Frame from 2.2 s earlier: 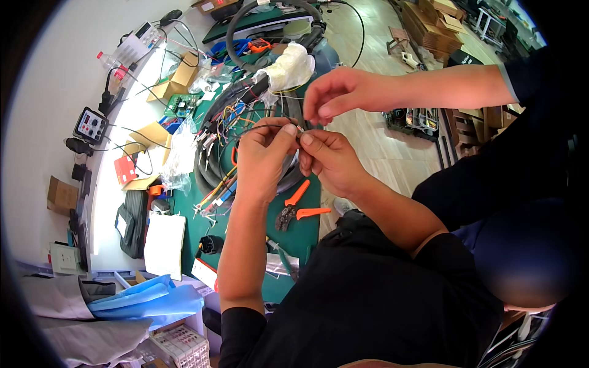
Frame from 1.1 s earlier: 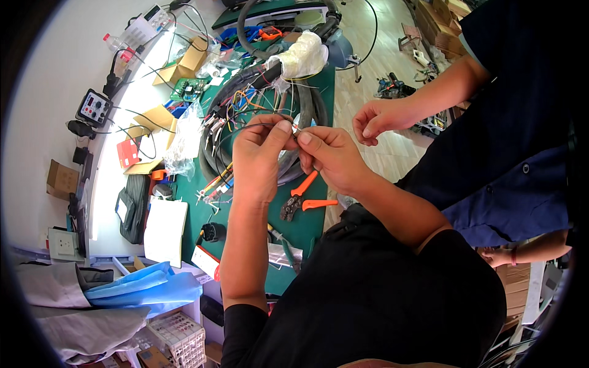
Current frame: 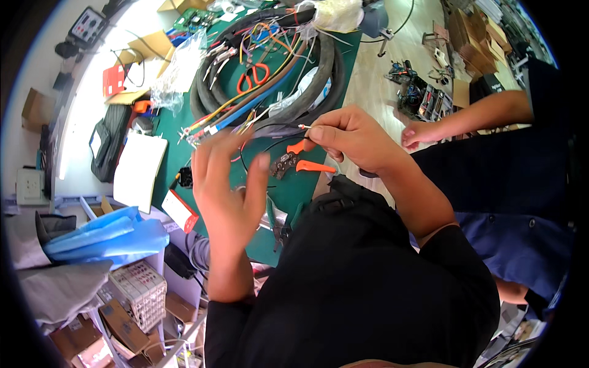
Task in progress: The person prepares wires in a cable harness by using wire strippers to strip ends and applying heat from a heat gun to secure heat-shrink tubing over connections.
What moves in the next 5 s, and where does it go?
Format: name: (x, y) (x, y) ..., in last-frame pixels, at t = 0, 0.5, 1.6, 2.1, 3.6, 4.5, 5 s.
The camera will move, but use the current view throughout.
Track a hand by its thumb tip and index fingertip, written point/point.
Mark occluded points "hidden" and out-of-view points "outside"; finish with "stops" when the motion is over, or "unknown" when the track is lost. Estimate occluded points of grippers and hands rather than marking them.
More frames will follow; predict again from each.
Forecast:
thin black wire with metal pin ends: (276, 135) (281, 159) (274, 154) (277, 155) (255, 154) (174, 186) (152, 181)
left hand: (261, 148)/(251, 139) (271, 157)/(273, 163) (265, 154)/(272, 164) (268, 156)/(273, 167) (246, 158)/(255, 166) (170, 195)/(178, 195) (151, 191)/(156, 191)
right hand: (312, 132)/(308, 146) (299, 156)/(297, 164) (289, 141)/(285, 148) (288, 141)/(284, 148) (293, 131)/(281, 134) (215, 83)/(208, 93) (167, 91)/(164, 101)

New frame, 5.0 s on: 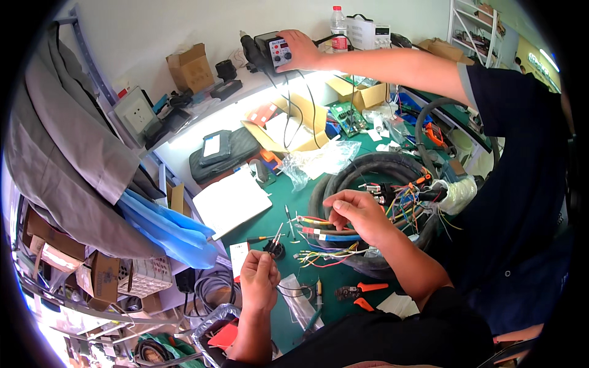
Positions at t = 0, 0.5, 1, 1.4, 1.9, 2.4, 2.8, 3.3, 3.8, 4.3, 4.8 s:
thin black wire with metal pin ends: (271, 248) (265, 241) (247, 243) (240, 245) (238, 249) (234, 255) (239, 264) (248, 277) (239, 294) (235, 303) (232, 312)
black heat gun: (252, 52) (252, 52) (252, 52) (252, 50) (254, 46) (251, 30) (270, 63) (293, 61) (337, 107) (336, 113) (315, 150)
left hand: (266, 254)/(269, 258) (261, 246)/(263, 250) (244, 249)/(245, 254) (236, 250)/(237, 256) (234, 253)/(237, 258) (230, 259)/(233, 266) (234, 269)/(236, 274) (242, 280)/(247, 285) (236, 297)/(239, 301) (231, 307)/(236, 311) (227, 316)/(234, 318)
right hand: (336, 203)/(326, 205) (333, 175)/(325, 176) (261, 63)/(278, 62) (254, 60)/(263, 59) (253, 54)/(266, 60) (259, 37)/(262, 40) (306, 95)/(291, 86) (304, 101)/(327, 67) (331, 94)/(335, 79) (335, 119)/(331, 101) (314, 127)/(313, 115)

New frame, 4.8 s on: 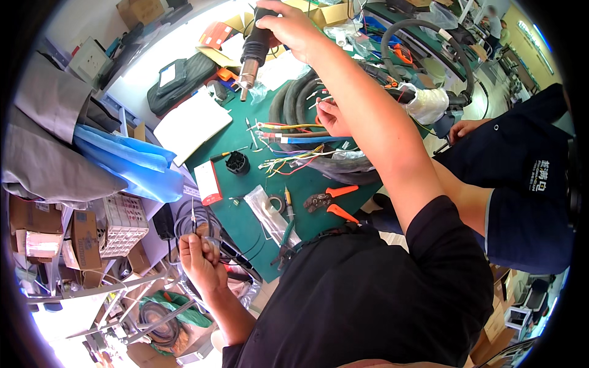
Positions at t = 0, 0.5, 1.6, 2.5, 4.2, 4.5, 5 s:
thin black wire with metal pin ends: (194, 230) (198, 225) (208, 185) hidden (209, 178) stops
black heat gun: (259, 39) (283, 60) (273, 94) (244, 117) (244, 125) stops
left hand: (190, 236)/(197, 237) (193, 230)/(199, 233) (205, 191)/(212, 196) unknown
right hand: (257, 19)/(257, 12) (268, 26)/(263, 34) (291, 58)/(288, 71) (261, 88)/(262, 100) (255, 108)/(265, 104) stops

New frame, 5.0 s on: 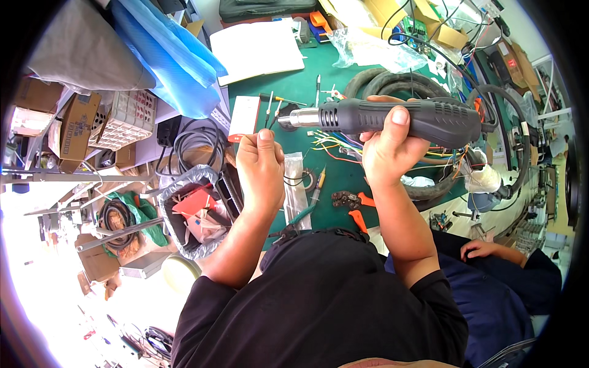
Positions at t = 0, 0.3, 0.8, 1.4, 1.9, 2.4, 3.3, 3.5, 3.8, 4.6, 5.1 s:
black heat gun: (387, 117) (385, 118) (393, 112) (401, 120) (401, 120) (403, 120) (403, 121) (402, 122) (400, 121) (405, 124) (407, 127)
right hand: (397, 107)/(401, 99) (397, 106)/(401, 99) (382, 103)/(387, 99) (416, 109)/(417, 99) stops

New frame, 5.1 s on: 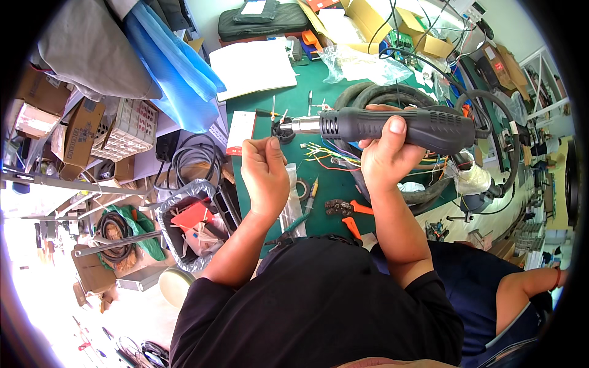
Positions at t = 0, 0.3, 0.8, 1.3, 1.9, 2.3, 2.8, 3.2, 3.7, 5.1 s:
black heat gun: (384, 125) (385, 124) (385, 122) (386, 121) (386, 121) (392, 123) (395, 127) (395, 127) (396, 127) (407, 130)
left hand: (276, 140)/(273, 147) (276, 140)/(275, 146) (280, 143)/(277, 149) (279, 143)/(277, 150) (280, 144)/(275, 150) (281, 145)/(274, 148) (286, 146)/(278, 147) unknown
right hand: (396, 116)/(402, 105) (396, 115)/(404, 104) (397, 111)/(400, 104) (400, 109)/(395, 104) (402, 109)/(400, 102) (409, 112)/(408, 103) (413, 116)/(412, 107) (413, 117)/(412, 108) (412, 118)/(414, 108) (425, 120)/(431, 108)

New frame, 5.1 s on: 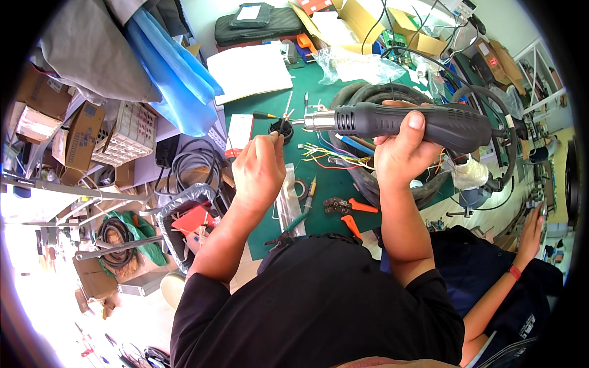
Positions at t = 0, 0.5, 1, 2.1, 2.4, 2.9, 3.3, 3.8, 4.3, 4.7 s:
thin black wire with metal pin ends: (281, 130) (286, 129) (286, 130) (285, 118) (287, 119) (285, 118) (280, 119) (286, 119) (293, 121) (297, 121)
black heat gun: (397, 121) (399, 121) (400, 122) (400, 126) (402, 126) (401, 129) (410, 124) (412, 127) (418, 130) (421, 130)
left hand: (281, 140)/(274, 141) (284, 140)/(278, 142) (285, 141)/(279, 142) (278, 123)/(289, 129) (281, 123)/(291, 128) (279, 124)/(290, 130) (276, 123)/(286, 131) (281, 125)/(290, 134) (287, 125)/(298, 136) (290, 125)/(302, 136)
right hand: (414, 110)/(419, 100) (417, 111)/(419, 101) (417, 112)/(421, 103) (421, 120)/(416, 111) (426, 120)/(417, 111) (421, 122)/(412, 112) (425, 119)/(424, 105) (421, 123)/(420, 112) (427, 120)/(413, 115) (430, 120)/(415, 115)

